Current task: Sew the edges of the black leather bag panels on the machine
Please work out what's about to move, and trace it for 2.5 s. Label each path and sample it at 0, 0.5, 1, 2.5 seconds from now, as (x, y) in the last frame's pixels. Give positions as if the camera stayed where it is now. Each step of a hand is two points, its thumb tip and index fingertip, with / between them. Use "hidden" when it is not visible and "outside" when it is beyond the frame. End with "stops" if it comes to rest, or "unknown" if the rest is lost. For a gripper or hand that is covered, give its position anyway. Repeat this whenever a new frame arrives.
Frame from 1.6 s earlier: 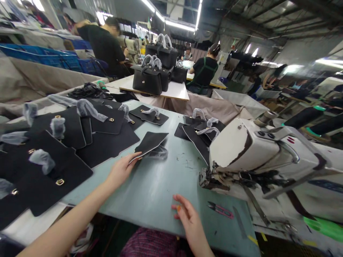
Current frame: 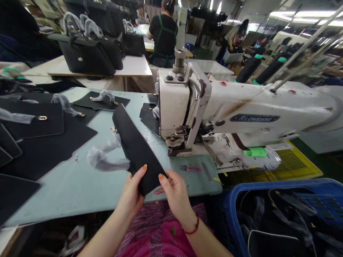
black leather panel with wrapped handle: (137, 148) (155, 140) (156, 144) (151, 136)
left hand: (146, 166)/(147, 162) (159, 140)/(158, 139) (159, 143)/(160, 144) (156, 144)/(156, 145)
right hand: (160, 175)/(156, 180) (170, 151)/(163, 161) (169, 150)/(162, 160) (164, 149)/(158, 160)

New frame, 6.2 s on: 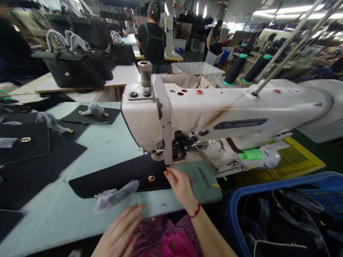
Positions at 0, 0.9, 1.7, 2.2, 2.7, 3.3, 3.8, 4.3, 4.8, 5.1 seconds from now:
black leather panel with wrapped handle: (122, 178) (120, 181) (119, 175) (118, 177) (119, 175) (117, 174) (117, 173) (128, 165) (128, 169) (128, 169)
left hand: (131, 236)/(141, 219) (142, 184)/(143, 175) (141, 172)/(143, 160) (139, 168)/(143, 161) (141, 170)/(143, 157) (143, 172)/(143, 164) (141, 160)/(137, 160) (140, 153)/(132, 156) (154, 171)/(156, 175) (152, 162)/(149, 179)
right hand: (166, 172)/(162, 173) (162, 174)/(167, 185) (164, 182)/(160, 191) (162, 182)/(159, 192) (161, 183)/(160, 193) (162, 182)/(163, 194) (160, 172)/(163, 185) (159, 161)/(160, 172) (158, 162)/(161, 175) (160, 162)/(159, 176)

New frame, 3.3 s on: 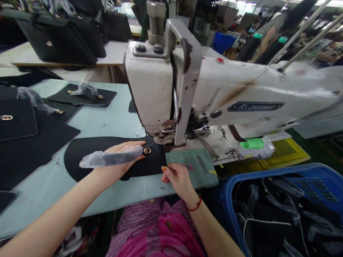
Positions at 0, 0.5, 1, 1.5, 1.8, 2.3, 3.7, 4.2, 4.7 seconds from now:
black leather panel with wrapped handle: (115, 157) (115, 156) (127, 149) (127, 153) (127, 153) (124, 155) (125, 173) (139, 179) (134, 191)
left hand: (143, 156)/(143, 149) (140, 145)/(136, 145) (139, 137)/(131, 140) (154, 155)/(156, 160) (153, 147)/(149, 164) (157, 151)/(153, 162) (157, 145)/(158, 152) (149, 164)/(155, 163) (160, 141)/(163, 134)
right hand: (163, 167)/(163, 179) (161, 157)/(163, 170) (160, 147)/(160, 158) (160, 147)/(161, 160) (162, 147)/(160, 161) (163, 151)/(161, 160) (157, 180)/(154, 186) (165, 154)/(155, 153) (155, 151)/(159, 164)

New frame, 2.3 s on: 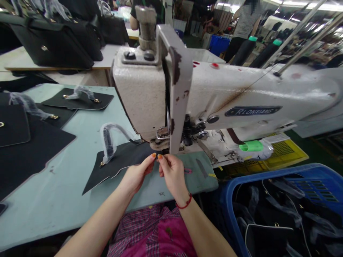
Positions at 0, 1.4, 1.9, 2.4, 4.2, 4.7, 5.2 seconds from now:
black leather panel with wrapped handle: (121, 161) (121, 180) (136, 186) (130, 200) (154, 207) (150, 199) (148, 191)
left hand: (155, 155)/(151, 167) (155, 149)/(156, 157) (146, 171)/(152, 170) (157, 145)/(161, 138) unknown
right hand: (161, 156)/(159, 166) (156, 186)/(152, 192) (162, 158)/(152, 158) (153, 156)/(156, 170) (164, 193)/(166, 208) (161, 182)/(164, 197) (159, 168)/(163, 181)

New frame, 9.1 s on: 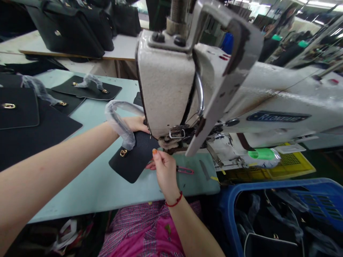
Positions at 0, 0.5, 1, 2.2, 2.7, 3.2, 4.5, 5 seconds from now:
black leather panel with wrapped handle: (137, 146) (151, 164) (150, 165) (149, 157) (149, 153) (153, 159) (150, 152) (142, 151)
right hand: (154, 151)/(150, 163) (163, 157)/(159, 166) (161, 157)/(164, 170) (162, 151)/(169, 165) (168, 154)/(168, 162) (173, 150)/(176, 156) (167, 153)/(166, 164) (163, 169)/(158, 176)

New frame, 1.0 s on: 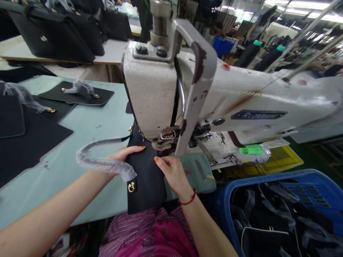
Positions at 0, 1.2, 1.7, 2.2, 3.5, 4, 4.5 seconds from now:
black leather panel with wrapped handle: (146, 168) (144, 160) (144, 155) (148, 162) (145, 155) (137, 154) (143, 157)
left hand: (144, 150)/(150, 151) (144, 144)/(149, 143) (144, 152)/(147, 150) (158, 176)/(151, 158) (148, 136)/(148, 136) (116, 143)/(132, 147) (151, 167)/(153, 162)
right hand: (156, 159)/(160, 172) (157, 153)/(164, 166) (163, 155)/(164, 163) (168, 151)/(171, 156) (161, 154)/(162, 166) (159, 171)/(153, 178) (159, 181)/(150, 174)

